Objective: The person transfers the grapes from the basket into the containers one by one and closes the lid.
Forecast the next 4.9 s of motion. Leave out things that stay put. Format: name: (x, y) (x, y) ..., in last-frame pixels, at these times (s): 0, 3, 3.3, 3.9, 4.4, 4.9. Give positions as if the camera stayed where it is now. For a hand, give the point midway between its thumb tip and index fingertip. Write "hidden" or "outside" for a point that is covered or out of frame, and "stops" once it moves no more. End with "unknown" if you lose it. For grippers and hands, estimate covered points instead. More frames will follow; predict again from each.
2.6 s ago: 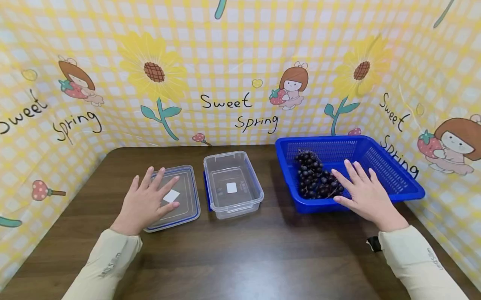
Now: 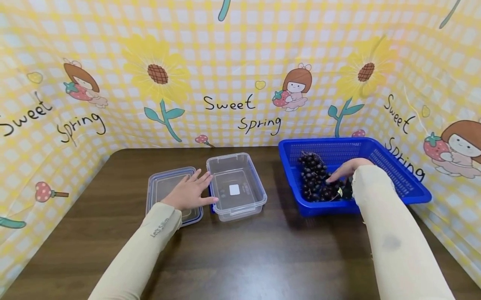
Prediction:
bunch of dark grapes: (331, 191) hidden hidden (329, 163) (313, 160) (292, 161)

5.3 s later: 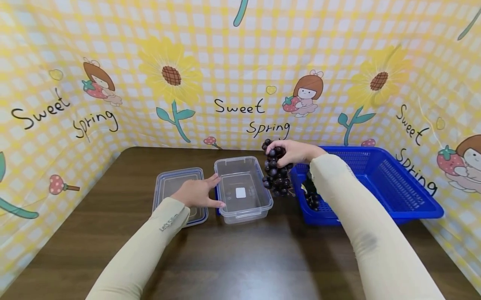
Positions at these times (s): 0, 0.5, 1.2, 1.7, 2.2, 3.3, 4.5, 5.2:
bunch of dark grapes: (277, 168) (257, 171) (251, 183) (250, 189) (249, 191) stops
right hand: (265, 160) (244, 163) (238, 174) (237, 182) (237, 183) (236, 179) (307, 154) (316, 165)

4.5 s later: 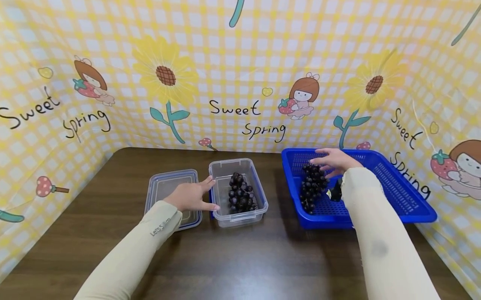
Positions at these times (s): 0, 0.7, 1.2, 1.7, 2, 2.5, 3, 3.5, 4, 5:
bunch of dark grapes: (313, 186) (313, 186) (313, 186) (309, 184) (309, 184) (307, 185) (305, 185) (306, 185) (305, 181) (308, 167)
right hand: (303, 156) (312, 167) (309, 170) (300, 175) (299, 176) (298, 176) (296, 176) (298, 175) (296, 172) (303, 158)

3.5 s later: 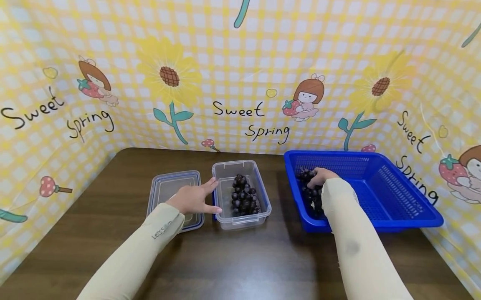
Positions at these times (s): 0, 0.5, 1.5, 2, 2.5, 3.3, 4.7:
bunch of dark grapes: (310, 188) (311, 184) (316, 170) (292, 163) (257, 170) (233, 180) (227, 188)
right hand: (302, 178) (300, 174) (307, 161) (286, 154) (251, 161) (226, 173) (214, 180)

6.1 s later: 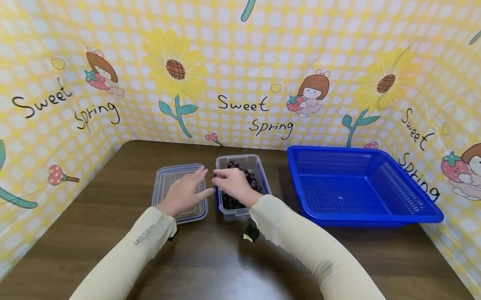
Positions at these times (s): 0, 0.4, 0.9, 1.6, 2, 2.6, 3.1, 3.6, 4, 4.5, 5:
clear plastic lid with blue seal: (180, 193) (180, 193) (179, 193) (178, 205) (177, 196) (214, 177) (245, 167) (242, 162) (241, 164) (244, 165) (246, 142)
left hand: (203, 180) (165, 183) (149, 194) (148, 211) (148, 201) (184, 182) (214, 169) (210, 164) (208, 165) (207, 159) (212, 152)
right hand: (206, 176) (191, 194) (191, 210) (197, 216) (197, 210) (233, 188) (263, 176) (266, 163) (257, 167) (258, 163) (267, 141)

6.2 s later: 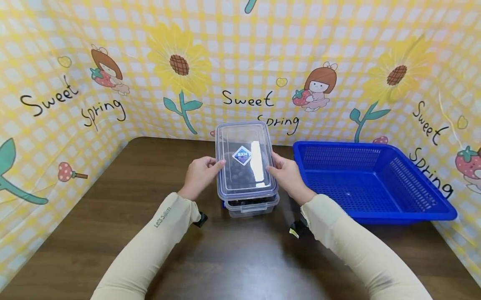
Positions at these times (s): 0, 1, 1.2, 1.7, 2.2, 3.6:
clear plastic lid with blue seal: (244, 160) (244, 168) (245, 168) (245, 174) stops
left hand: (215, 163) (216, 174) (216, 175) (217, 180) stops
right hand: (259, 158) (258, 165) (258, 165) (259, 171) stops

